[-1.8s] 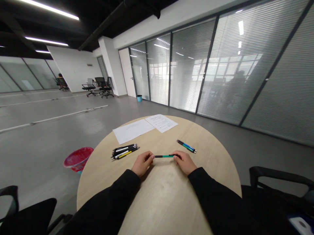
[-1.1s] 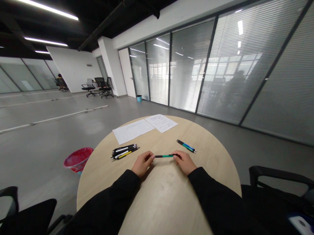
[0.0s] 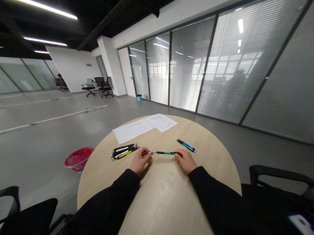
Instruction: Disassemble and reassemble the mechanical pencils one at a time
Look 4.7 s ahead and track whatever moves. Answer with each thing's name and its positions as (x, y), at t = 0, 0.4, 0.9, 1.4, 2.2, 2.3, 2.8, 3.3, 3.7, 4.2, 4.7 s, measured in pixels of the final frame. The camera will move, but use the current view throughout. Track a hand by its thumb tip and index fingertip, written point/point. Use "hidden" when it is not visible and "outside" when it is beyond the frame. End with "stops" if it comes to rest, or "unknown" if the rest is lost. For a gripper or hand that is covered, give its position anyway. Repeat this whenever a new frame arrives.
green and black mechanical pencil: (168, 153) (167, 154) (168, 154) (167, 154) (170, 151) (170, 151) (170, 151) (169, 153) (171, 152) (179, 147) (171, 151)
left hand: (153, 153)/(150, 154) (154, 155)/(152, 155) (154, 154)/(151, 154) (154, 156)/(150, 155) (154, 158)/(154, 157) (154, 157)/(154, 157) (154, 158)/(154, 158) (154, 154)/(156, 153) (153, 154)/(154, 155) (147, 150)/(148, 151) (150, 152)/(151, 153)
right hand: (176, 155)/(172, 154) (175, 155)/(172, 156) (175, 156)/(172, 155) (175, 155)/(172, 156) (177, 153)/(174, 152) (177, 153)/(174, 152) (177, 154)/(174, 153) (176, 155)/(173, 155) (179, 152)/(175, 151) (184, 148)/(182, 147) (177, 154)/(172, 152)

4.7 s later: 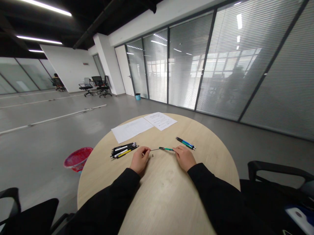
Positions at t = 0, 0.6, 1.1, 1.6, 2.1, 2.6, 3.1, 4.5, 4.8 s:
thin dark pencil refill: (156, 149) (156, 150) (158, 151) (163, 154) (164, 155) (164, 156) (164, 156) (164, 156) (165, 159)
left hand: (149, 151)/(151, 152) (149, 151)/(150, 152) (151, 152)/(152, 153) (154, 154)/(155, 155) (151, 151)/(152, 152) (151, 153)/(152, 154) (147, 152)/(149, 152) (159, 154)/(161, 154) (163, 155)/(162, 158)
right hand: (176, 152)/(171, 150) (179, 155)/(171, 153) (175, 153)/(172, 150) (172, 155)/(172, 157) (173, 156)/(174, 158) (172, 160)/(173, 161) (173, 157)/(174, 160) (177, 153)/(177, 154) (178, 151)/(177, 152)

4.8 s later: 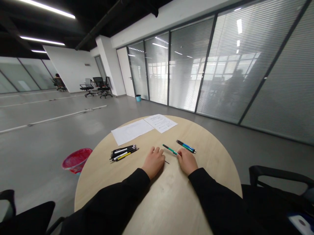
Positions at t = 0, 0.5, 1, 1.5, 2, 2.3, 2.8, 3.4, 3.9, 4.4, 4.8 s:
thin dark pencil refill: (166, 162) (171, 161) (158, 148) (154, 148) (154, 148) (156, 150) (156, 151) (156, 154) stops
left hand: (163, 158)/(162, 161) (167, 161)/(166, 163) (151, 153)/(155, 151) (147, 152)/(151, 151) (147, 152)/(150, 151) (148, 152)/(152, 153) (156, 156)/(157, 150) (154, 154)/(156, 155) stops

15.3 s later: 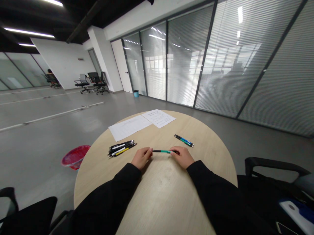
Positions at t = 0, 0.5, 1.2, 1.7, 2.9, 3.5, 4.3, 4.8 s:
green and black mechanical pencil: (165, 151) (165, 151) (165, 152) (165, 152) (165, 151) (165, 152) (162, 152) (157, 154)
small metal pencil tip: (152, 151) (153, 151) (152, 151) (152, 151) (153, 151) (153, 151) (151, 149) (149, 143)
left hand: (153, 148)/(151, 157) (154, 149)/(152, 155) (153, 148)/(151, 158) (153, 148)/(152, 156) (154, 150)/(152, 154) (155, 151)/(152, 157) (153, 149)/(150, 152) (152, 144)/(151, 147)
right hand: (171, 153)/(168, 153) (171, 153)/(168, 153) (171, 153)/(168, 153) (171, 153)/(168, 153) (171, 153)/(168, 153) (171, 152)/(168, 152) (169, 156)/(166, 156) (161, 161)/(155, 159)

